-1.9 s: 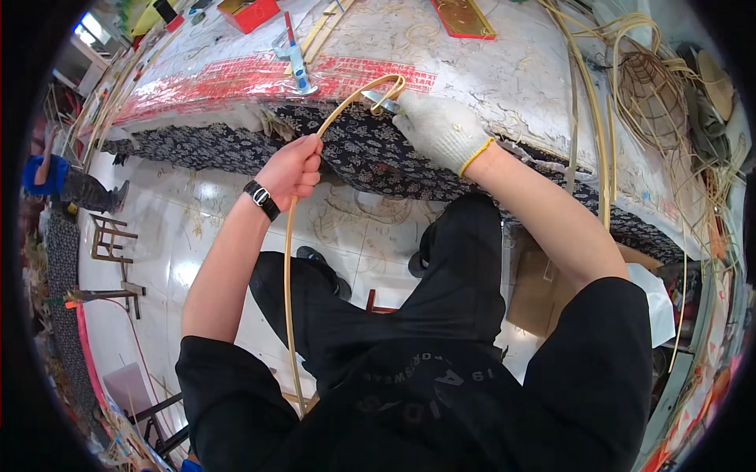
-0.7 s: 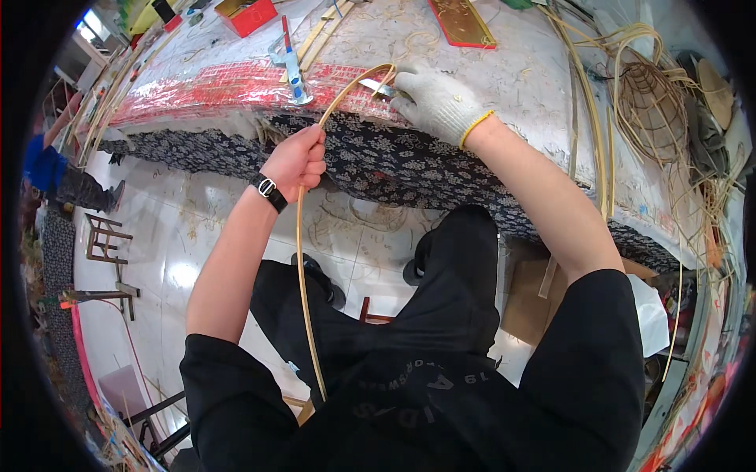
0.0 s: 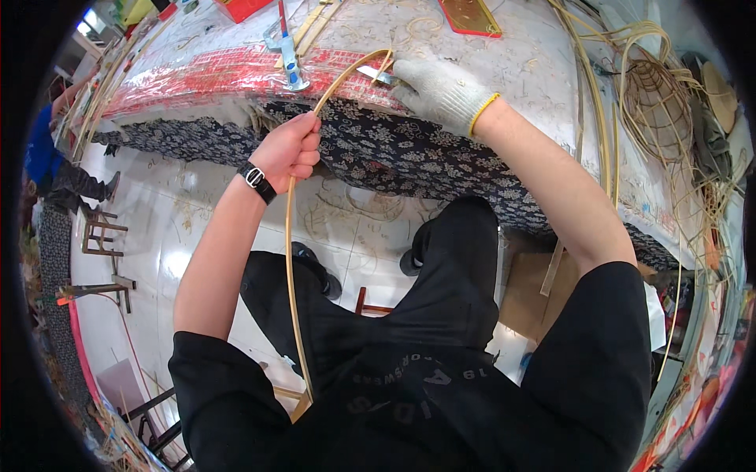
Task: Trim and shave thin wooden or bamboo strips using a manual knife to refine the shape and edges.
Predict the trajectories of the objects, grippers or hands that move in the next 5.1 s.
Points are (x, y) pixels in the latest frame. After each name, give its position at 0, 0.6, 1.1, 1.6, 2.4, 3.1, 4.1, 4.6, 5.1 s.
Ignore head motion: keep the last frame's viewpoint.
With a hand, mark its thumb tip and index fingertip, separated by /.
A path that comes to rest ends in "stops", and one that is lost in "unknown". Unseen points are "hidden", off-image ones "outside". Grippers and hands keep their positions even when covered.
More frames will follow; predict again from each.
hooked bamboo strip: (317, 111) (317, 109) (318, 110) (316, 110) (312, 112) (308, 115) (300, 94) (301, 102) (304, 104)
wooden-handled knife: (393, 80) (391, 79) (392, 79) (389, 82) (406, 81) (425, 50) (432, 69) (420, 85) (416, 85)
right hand: (398, 90)/(405, 82) (400, 90)/(403, 81) (398, 88)/(406, 80) (397, 91)/(403, 83) (414, 86)/(416, 77) (435, 61)/(433, 51) (448, 76)/(435, 60) (437, 91)/(420, 76) (434, 90)/(417, 76)

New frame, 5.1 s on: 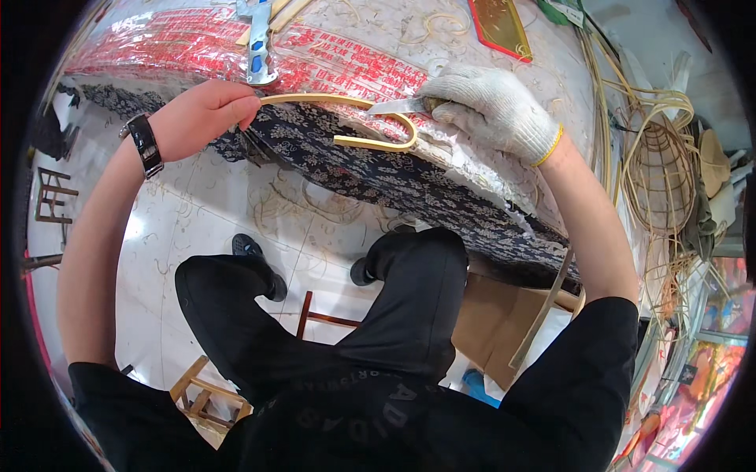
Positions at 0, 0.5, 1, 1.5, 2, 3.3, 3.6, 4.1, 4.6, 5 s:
hooked bamboo strip: (267, 100) (267, 99) (269, 98) (271, 97) (272, 96) (273, 112) (275, 125) (274, 119) (278, 135) (205, 140)
wooden-handled knife: (423, 105) (426, 109) (427, 116) (436, 123) (449, 138) (454, 155) (456, 123) (456, 136) (459, 118) (517, 63)
left hand: (254, 104)/(236, 125) (255, 103)/(232, 123) (258, 101)/(236, 121) (259, 99)/(237, 119) (259, 99)/(240, 119) (264, 116)/(243, 146) (270, 129)/(253, 159) (268, 121)/(250, 151) (274, 139)/(256, 169) (198, 161)/(196, 200)
right hand: (444, 117)/(427, 93) (446, 122)/(430, 97) (451, 131)/(434, 106) (461, 136)/(444, 114) (464, 150)/(455, 129) (458, 174)/(464, 160) (462, 139)/(467, 124) (467, 152)/(467, 131) (468, 133)/(473, 121) (529, 70)/(513, 67)

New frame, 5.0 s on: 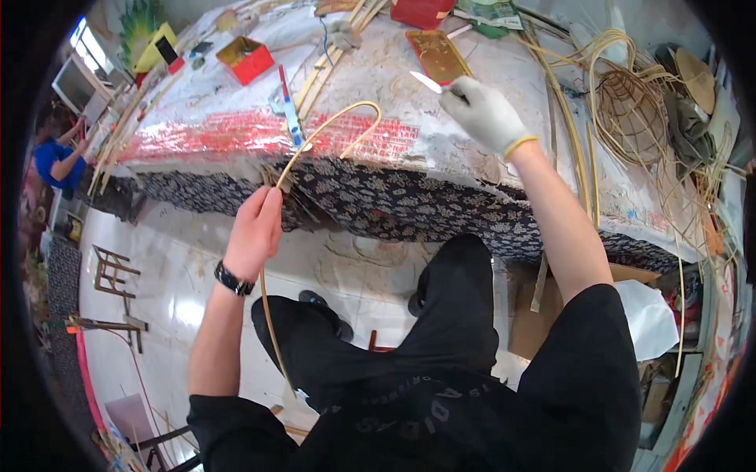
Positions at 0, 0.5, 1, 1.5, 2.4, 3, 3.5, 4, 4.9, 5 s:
hooked bamboo strip: (281, 179) (113, 195) (195, 333) (234, 383) (240, 336) (298, 228) (243, 233) (313, 225) (438, 127) (439, 128)
wooden-handled knife: (443, 91) outside (218, 132) (232, 280) (267, 182) (405, 131) (455, 50) (555, 66) (451, 69) (452, 71)
left hand: (278, 191)/(278, 214) (115, 224)/(140, 248) (233, 328)/(254, 322) (201, 375)/(222, 343) (201, 273)/(223, 277) (338, 140)/(344, 144) (127, 131)/(146, 122) (171, 274)/(199, 283) (375, 234)/(387, 226) (377, 235)/(388, 225)
right hand: (447, 92)/(446, 94) outside (157, 248)/(163, 197) (214, 316)/(198, 287) (278, 207)/(267, 179) (415, 137)/(410, 126) (450, 74)/(442, 64) (533, 80)/(530, 82) (441, 87)/(452, 85) (442, 85)/(455, 82)

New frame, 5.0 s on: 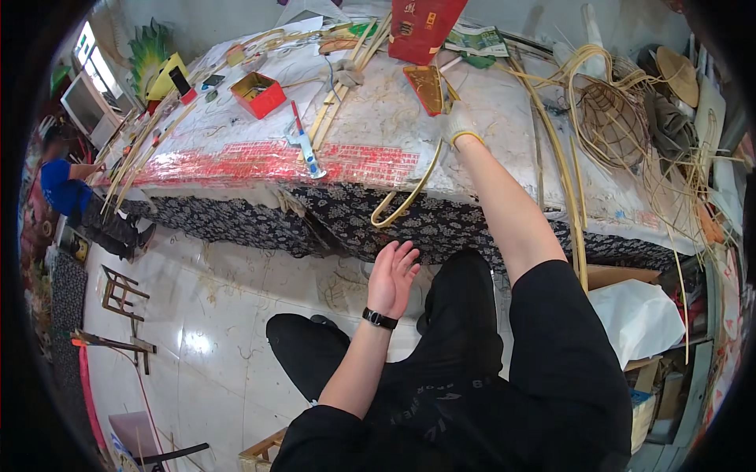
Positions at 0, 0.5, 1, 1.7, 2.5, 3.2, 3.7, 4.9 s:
hooked bamboo strip: (437, 153) (425, 133) (429, 170) (448, 153) (402, 119) (415, 119) (406, 129) (471, 146)
wooden-handled knife: (445, 100) (441, 92) (351, 184) (336, 289) (395, 204) (408, 206) (397, 203) (375, 201)
left hand: (386, 249)/(396, 241) (420, 200)/(422, 189) (371, 214)/(379, 206) (333, 304)/(343, 303) (390, 218)/(381, 213) (411, 220)/(400, 224) (402, 213)/(392, 222) (378, 211)/(367, 209)
right hand: (438, 114)/(449, 110) (436, 105)/(430, 112) (416, 168)/(423, 168) (430, 204)/(428, 192) (419, 150)/(428, 157) (418, 147)/(428, 143) (402, 151)/(409, 164) (419, 176)/(424, 169)

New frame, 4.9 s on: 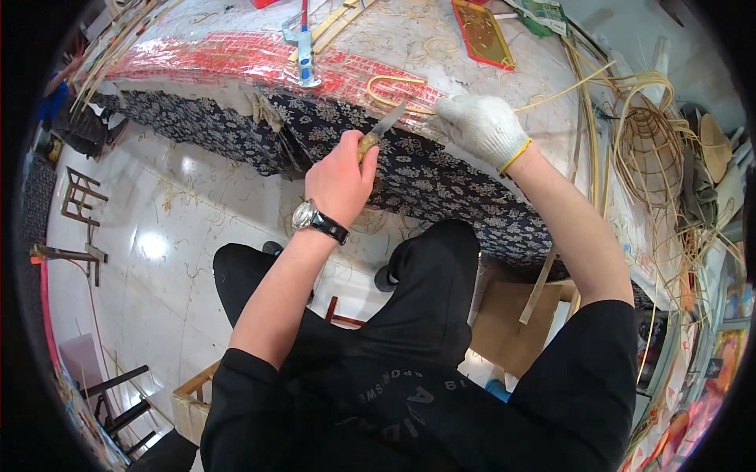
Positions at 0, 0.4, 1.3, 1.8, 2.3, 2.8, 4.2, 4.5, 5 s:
hooked bamboo strip: (515, 111) (517, 114) (513, 122) (513, 128) (509, 130) (509, 128) (508, 104) stops
wooden-handled knife: (373, 136) (377, 141) (400, 132) (405, 131) (403, 129) (378, 116) (346, 115) (367, 130) (362, 126)
left hand: (374, 150)/(359, 144) (374, 153)/(365, 141) (402, 148)/(383, 152) (405, 142)/(386, 148) (404, 142)/(386, 149) (379, 126)/(361, 132) (341, 128)/(323, 131) (367, 142)/(346, 144) (362, 136)/(342, 140)
right hand: (438, 122)/(447, 116) (438, 120)/(444, 115) (428, 120)/(436, 115) (430, 117)/(439, 108) (428, 121)/(438, 113) (427, 118)/(439, 111) (439, 118)/(442, 109) (437, 118)/(439, 110) (433, 116)/(435, 106)

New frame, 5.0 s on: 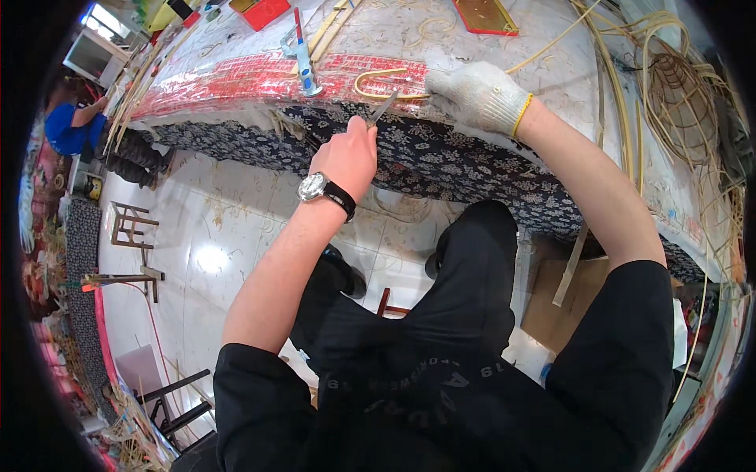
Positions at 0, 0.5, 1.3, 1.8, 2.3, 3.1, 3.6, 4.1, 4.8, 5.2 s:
hooked bamboo strip: (510, 71) (509, 73) (508, 73) (514, 46) (479, 60) (484, 74) (476, 70) (495, 40) (447, 18) (447, 32)
wooden-handled knife: (372, 120) (375, 111) (342, 98) (342, 105) (347, 98) (342, 94) (335, 104) (345, 122) (355, 122) (354, 121)
left hand: (373, 130)/(356, 138) (379, 120)/(363, 130) (341, 105)/(325, 109) (337, 114)/(325, 111) (343, 110)/(330, 109) (335, 103)/(324, 99) (332, 116)/(322, 113) (338, 133)/(327, 134) (348, 134)/(336, 134) (347, 133)/(334, 132)
right hand: (437, 98)/(438, 88) (442, 96)/(440, 87) (436, 95)/(435, 87) (452, 87)/(450, 76) (394, 93)/(400, 77) (395, 93)/(398, 88) (394, 101)/(395, 94) (436, 67)/(451, 46) (434, 27)/(416, 44) (425, 42)/(429, 45)

